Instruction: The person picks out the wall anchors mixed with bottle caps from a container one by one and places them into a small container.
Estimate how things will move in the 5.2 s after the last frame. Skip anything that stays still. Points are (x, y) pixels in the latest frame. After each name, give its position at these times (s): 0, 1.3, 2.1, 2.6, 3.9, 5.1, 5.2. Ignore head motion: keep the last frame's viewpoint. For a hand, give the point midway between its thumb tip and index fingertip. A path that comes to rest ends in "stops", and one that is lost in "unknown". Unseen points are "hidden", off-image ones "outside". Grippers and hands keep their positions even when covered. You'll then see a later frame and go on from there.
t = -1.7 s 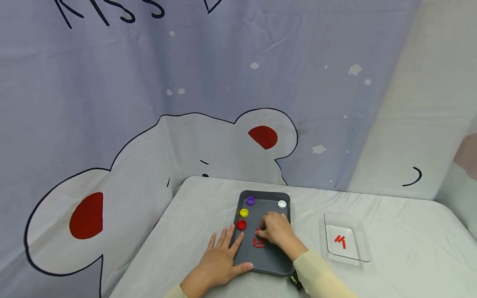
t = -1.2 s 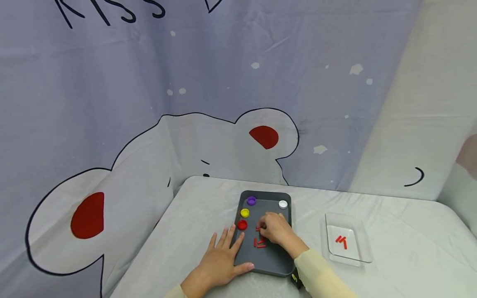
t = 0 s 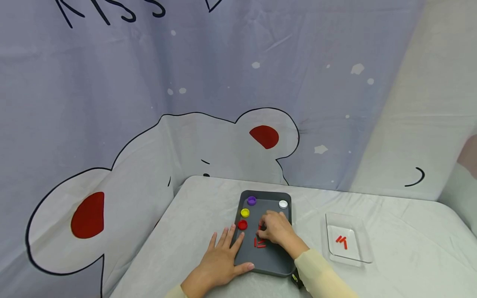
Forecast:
red wall anchor: (260, 228) (281, 218) (309, 220) (331, 221) (331, 250) stops
right hand: (257, 229) (277, 218) (305, 221) (326, 221) (327, 225) (288, 227) (286, 227)

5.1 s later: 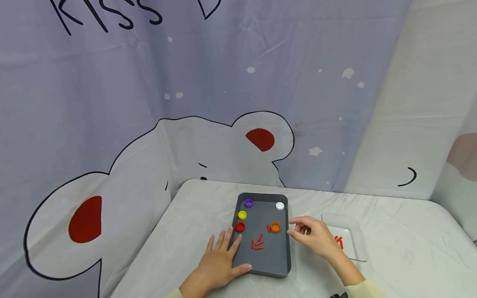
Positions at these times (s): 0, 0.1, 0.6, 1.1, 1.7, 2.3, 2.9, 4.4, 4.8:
red wall anchor: (252, 244) (252, 244) (252, 244) (252, 244) (252, 244) (252, 244) (252, 243) (262, 227) (268, 224)
right hand: (285, 228) (282, 228) (270, 232) (260, 235) (251, 239) (249, 243) (250, 244) (260, 227) (266, 226)

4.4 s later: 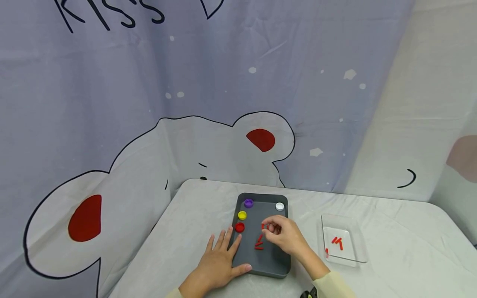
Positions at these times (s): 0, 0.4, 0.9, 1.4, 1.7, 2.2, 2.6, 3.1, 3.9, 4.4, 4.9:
red wall anchor: (262, 227) (269, 224) (277, 221) (287, 220) (294, 219) (308, 219) (322, 222) (332, 224) (326, 237) stops
right hand: (260, 228) (267, 226) (275, 223) (285, 221) (291, 221) (306, 220) (318, 222) (327, 224) (326, 220) (310, 216) (295, 215)

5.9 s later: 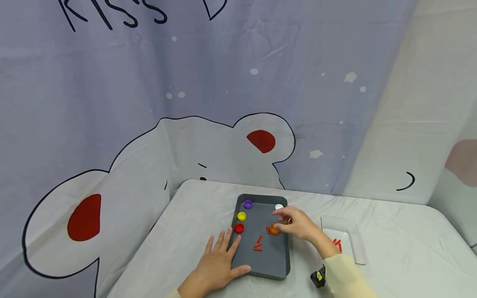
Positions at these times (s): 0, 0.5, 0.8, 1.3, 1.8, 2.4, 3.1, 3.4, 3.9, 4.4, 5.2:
red wall anchor: (268, 230) (268, 230) (268, 230) (268, 230) (267, 229) (267, 229) (267, 224) (272, 220) (285, 218) (301, 222) (332, 225)
right hand: (271, 220) (265, 225) (264, 227) (263, 229) (264, 230) (264, 231) (264, 225) (269, 221) (281, 219) (296, 223) (327, 226)

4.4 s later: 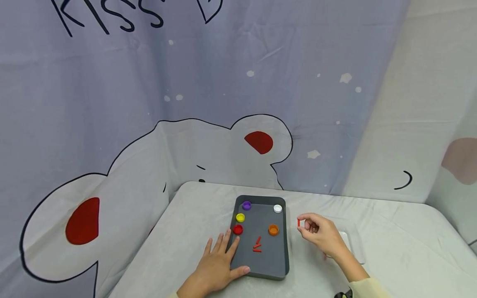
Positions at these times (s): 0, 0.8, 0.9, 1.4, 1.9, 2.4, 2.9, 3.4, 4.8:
red wall anchor: (299, 223) (330, 225) (333, 226) (346, 230) (348, 235) hidden hidden hidden (343, 236)
right hand: (295, 224) (325, 226) (328, 226) (340, 229) (345, 229) (336, 228) (318, 227) (300, 227) (262, 231)

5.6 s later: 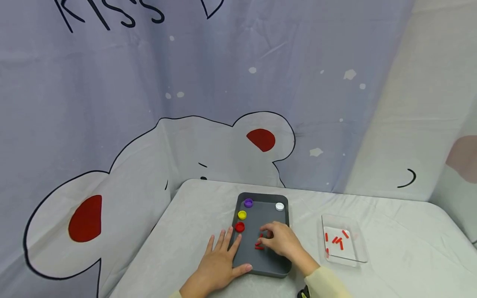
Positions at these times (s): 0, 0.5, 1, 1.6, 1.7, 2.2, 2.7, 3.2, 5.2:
red wall anchor: (261, 237) (260, 236) (261, 236) (261, 237) (261, 237) (261, 238) (261, 238) (261, 236) (320, 224)
right hand: (257, 235) (257, 235) (257, 235) (257, 237) (257, 238) (256, 239) (258, 238) (260, 234) (314, 224)

